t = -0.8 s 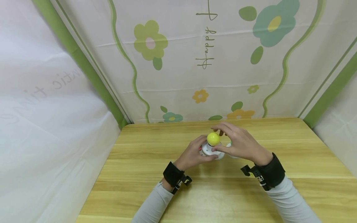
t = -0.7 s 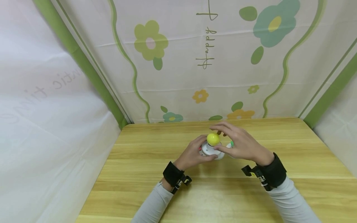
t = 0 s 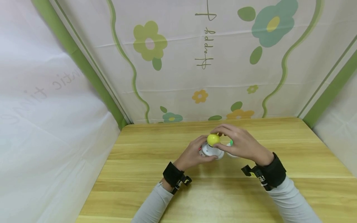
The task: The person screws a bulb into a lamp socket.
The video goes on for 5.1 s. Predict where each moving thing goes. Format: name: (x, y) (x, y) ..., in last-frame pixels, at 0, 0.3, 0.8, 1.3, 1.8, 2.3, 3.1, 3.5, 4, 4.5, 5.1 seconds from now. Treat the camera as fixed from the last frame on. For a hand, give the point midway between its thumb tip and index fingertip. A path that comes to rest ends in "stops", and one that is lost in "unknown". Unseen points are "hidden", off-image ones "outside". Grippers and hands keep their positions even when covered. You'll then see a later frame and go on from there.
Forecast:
left hand: (217, 150) (218, 150) (217, 149) (217, 149) (217, 149) (217, 149) (218, 151) (218, 149) (218, 149) (211, 142) (210, 142)

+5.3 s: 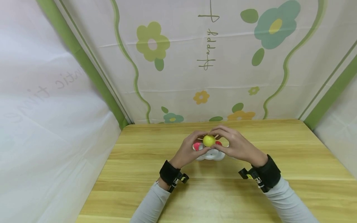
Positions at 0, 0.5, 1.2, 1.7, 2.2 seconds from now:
yellow light bulb: (209, 141) (197, 140) (184, 138) (181, 142) (181, 144)
white lamp socket: (208, 150) (198, 148) (186, 147) (183, 150) (183, 152)
left hand: (210, 143) (199, 142) (185, 140) (182, 144) (182, 146)
right hand: (212, 143) (214, 141) (223, 140) (225, 140) (226, 141)

